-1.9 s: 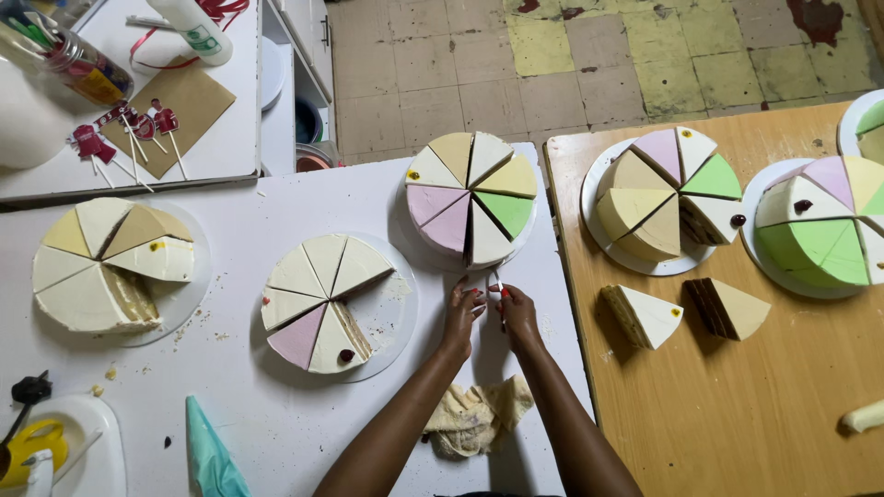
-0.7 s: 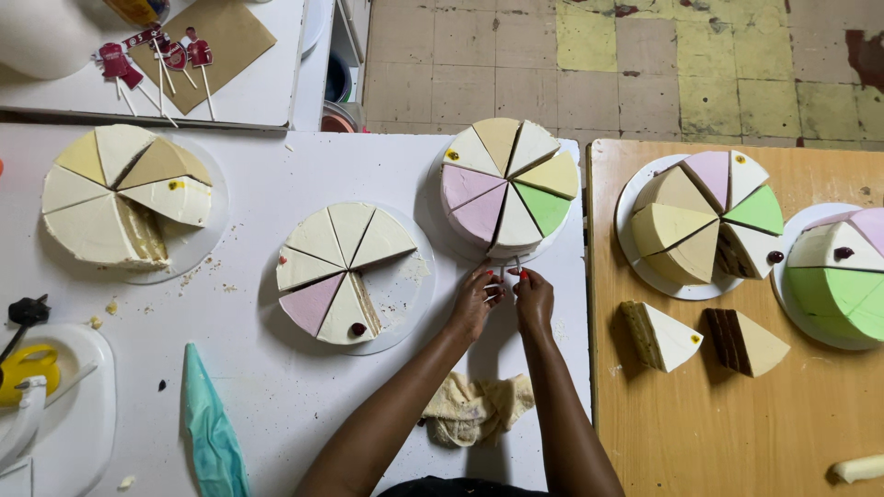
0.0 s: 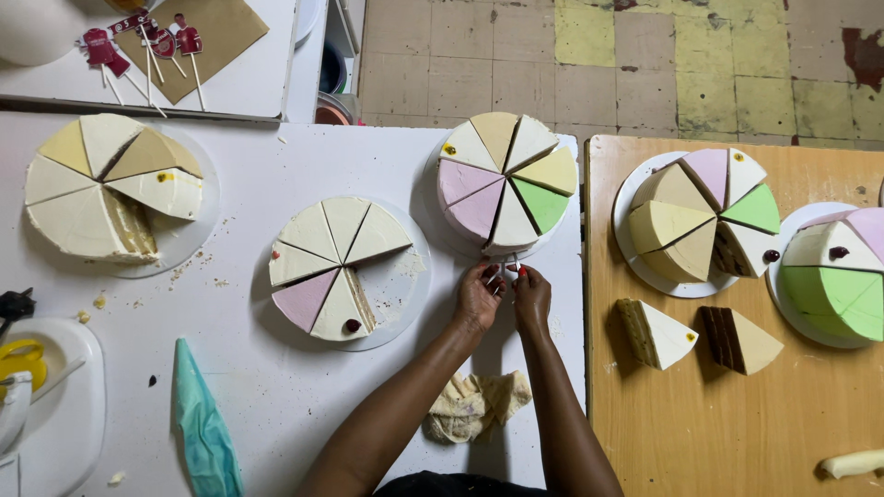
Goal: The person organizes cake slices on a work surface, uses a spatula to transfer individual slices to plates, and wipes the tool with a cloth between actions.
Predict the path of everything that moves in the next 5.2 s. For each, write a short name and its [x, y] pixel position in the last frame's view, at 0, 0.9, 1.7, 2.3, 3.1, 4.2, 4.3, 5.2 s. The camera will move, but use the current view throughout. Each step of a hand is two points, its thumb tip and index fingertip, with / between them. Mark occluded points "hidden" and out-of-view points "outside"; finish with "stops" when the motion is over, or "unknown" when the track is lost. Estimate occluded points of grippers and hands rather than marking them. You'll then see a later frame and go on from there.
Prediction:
metal cake server: [515, 266] [516, 272] [535, 353] [423, 334] [421, 330] [508, 340] [519, 336] [518, 268]
white-frosted chocolate cake slice: [511, 222] [514, 220] [522, 307] [398, 296] [396, 293] [501, 294] [512, 288] [512, 220]
left hand: [484, 265]/[488, 260] [482, 264]/[485, 262] [485, 377]/[485, 349] [400, 372]/[394, 348] [401, 345]/[400, 328] [458, 419]/[463, 376] [459, 432]/[466, 390] [467, 332]/[475, 321]
right hand: [522, 275]/[511, 268] [527, 296]/[514, 289] [546, 379]/[533, 375] [450, 362]/[435, 358] [448, 355]/[432, 351] [524, 369]/[509, 368] [533, 365]/[517, 363] [531, 292]/[516, 285]

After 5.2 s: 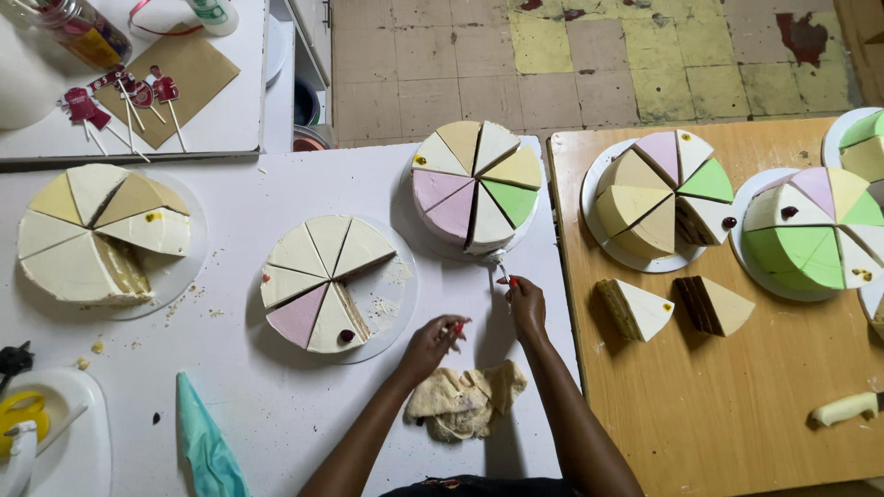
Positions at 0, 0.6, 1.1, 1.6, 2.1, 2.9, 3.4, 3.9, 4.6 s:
metal cake server: [500, 265] [499, 268] [500, 267] [503, 278] [502, 277] [535, 352] [494, 389] [499, 429] [513, 396]
beige wiping cloth: [466, 402] [466, 402] [466, 402] [466, 402] [466, 402] [474, 398] [453, 425] [443, 426] [406, 416]
left hand: [458, 330]/[465, 319] [465, 270]/[465, 258] [464, 267]/[465, 263] [464, 265]/[468, 265] [464, 265]/[466, 265] [460, 416]/[455, 370] [419, 429]/[413, 432] [464, 473]/[476, 441] [398, 424]/[394, 424]
right hand: [515, 286]/[500, 281] [512, 285]/[498, 279] [512, 283]/[498, 277] [524, 305]/[510, 301] [524, 308]/[510, 303] [564, 399]/[547, 400] [521, 451]/[507, 450] [498, 459]/[490, 463] [560, 446]/[547, 451]

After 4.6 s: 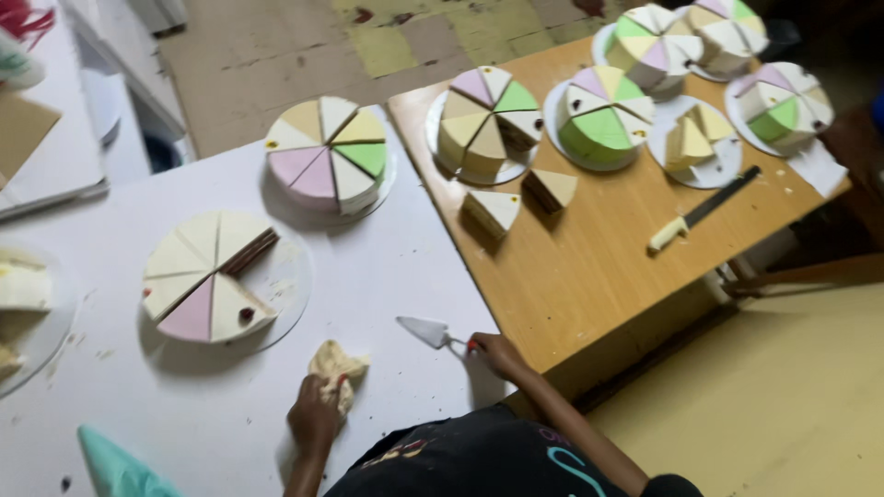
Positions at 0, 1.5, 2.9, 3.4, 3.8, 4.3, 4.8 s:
beige wiping cloth: [336, 373] [356, 372] [348, 321] [328, 323] [321, 344] [328, 364] [314, 371]
teal piping bag: [122, 469] [122, 469] [122, 469] [122, 469] [122, 469] [147, 475] [231, 430]
white and pink sliced cake on round board: [221, 279] [221, 279] [222, 280] [193, 264] stops
left hand: [332, 385]/[329, 387] [331, 360]/[328, 394] [169, 359]/[180, 354] [119, 329]/[140, 320] [117, 329]/[134, 323] [198, 491]/outside [234, 432]/[240, 425]
right hand: [475, 343]/[467, 353] [376, 378]/[371, 357] [330, 277]/[338, 275] [301, 278]/[308, 276] [280, 330]/[288, 331] [290, 386]/[289, 377] [258, 355]/[276, 391]

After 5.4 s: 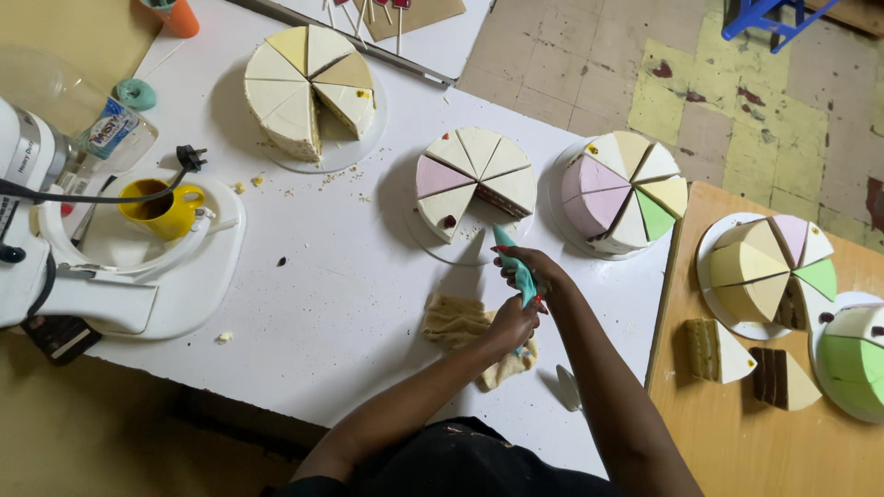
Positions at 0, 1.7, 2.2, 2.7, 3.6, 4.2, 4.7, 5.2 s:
metal cake server: [568, 387] [568, 386] [569, 397] outside [850, 466] [797, 448] [536, 276] [512, 250]
teal piping bag: [518, 273] [264, 299] hidden hidden hidden [274, 310] stops
yellow-frosted cake slice: hidden outside outside outside outside [839, 417] [534, 251] [499, 203]
left hand: [535, 299]/[544, 309] [274, 339]/[269, 340] [450, 352]/[459, 314] [634, 395]/[624, 382] outside outside/[839, 408] [551, 250]/[514, 236] [505, 209]/[477, 199]
right hand: [501, 248]/[494, 253] [594, 388]/[601, 380] [619, 444]/[610, 439] outside outside [840, 488]/[831, 469] [581, 296]/[571, 289] [542, 258]/[533, 253]

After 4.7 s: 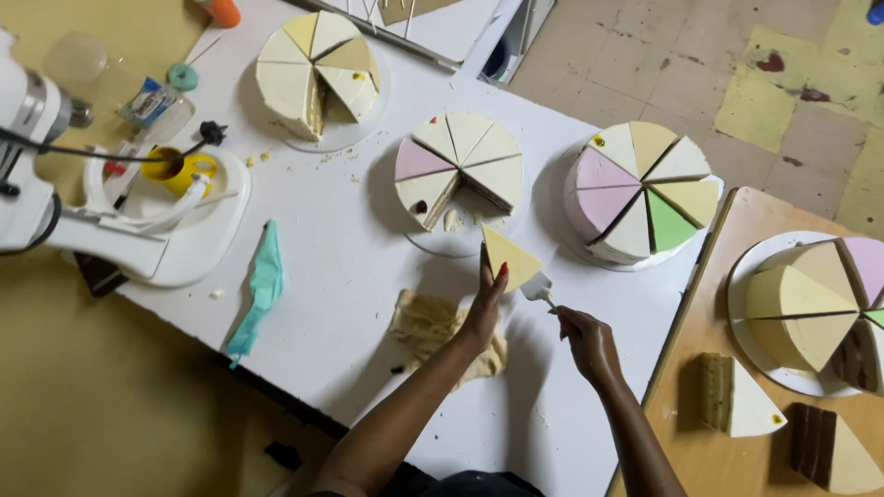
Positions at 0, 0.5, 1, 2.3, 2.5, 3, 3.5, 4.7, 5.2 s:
metal cake server: [540, 290] [510, 247] [512, 243] [510, 242] [515, 247] [576, 349] [573, 381] outside outside
beige wiping cloth: [442, 335] [442, 335] [442, 335] [442, 335] [442, 335] [461, 340] [498, 377] [507, 386] [507, 386]
yellow-frosted cake slice: [510, 261] [486, 203] [485, 200] [482, 206] [483, 206] [490, 209] stops
left hand: [507, 261]/[484, 241] [481, 211]/[464, 198] [482, 200]/[464, 188] [449, 238]/[461, 242] [451, 239]/[463, 241] [462, 317]/[455, 287] [473, 358]/[455, 353] [727, 473]/[724, 455] [867, 452]/[795, 419]
right hand: [565, 318]/[557, 309] [531, 270]/[525, 264] [532, 265]/[527, 258] [530, 271]/[523, 263] [544, 274]/[538, 265] [602, 396]/[592, 383] [594, 430]/[582, 423] outside outside

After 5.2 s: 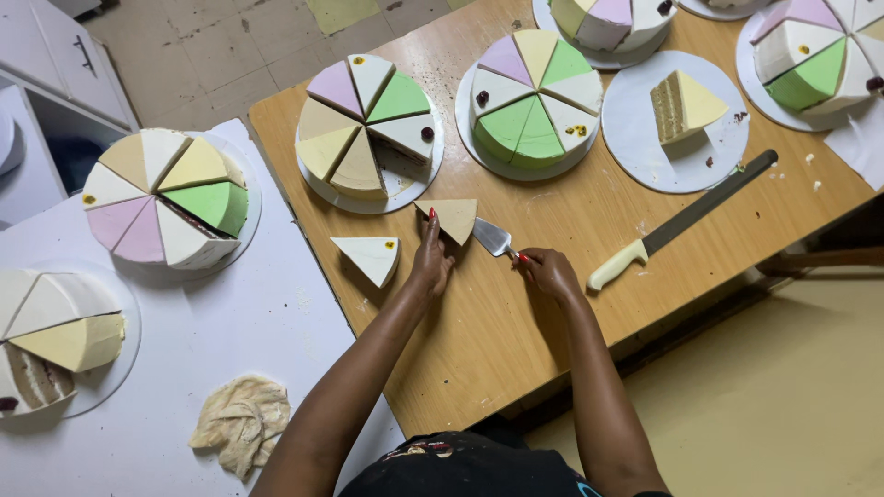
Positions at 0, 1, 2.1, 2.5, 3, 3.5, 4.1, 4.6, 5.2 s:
metal cake server: [499, 243] [242, 396] [107, 397] [108, 392] [121, 386] [225, 402] [288, 387] [303, 377] [320, 366]
beige wiping cloth: [242, 422] [242, 422] [242, 422] [242, 422] [242, 422] [242, 422] [255, 419] [259, 429] [232, 449]
tan-frosted chocolate cake slice: [452, 218] [164, 402] [47, 375] stops
left hand: [433, 212]/[426, 222] [115, 432]/[135, 398] outside [84, 421]/[101, 398] [90, 408]/[89, 405] [108, 429]/[118, 408] [239, 461]/[229, 447] [296, 458]/[286, 428] [256, 478]/[248, 457]
right hand: [520, 261]/[512, 261] [282, 411]/[271, 417] [139, 421]/[131, 420] [138, 416]/[132, 415] [153, 409]/[144, 409] [253, 423]/[245, 426] [321, 410]/[310, 418] [313, 424]/[312, 430] [352, 371]/[355, 383]

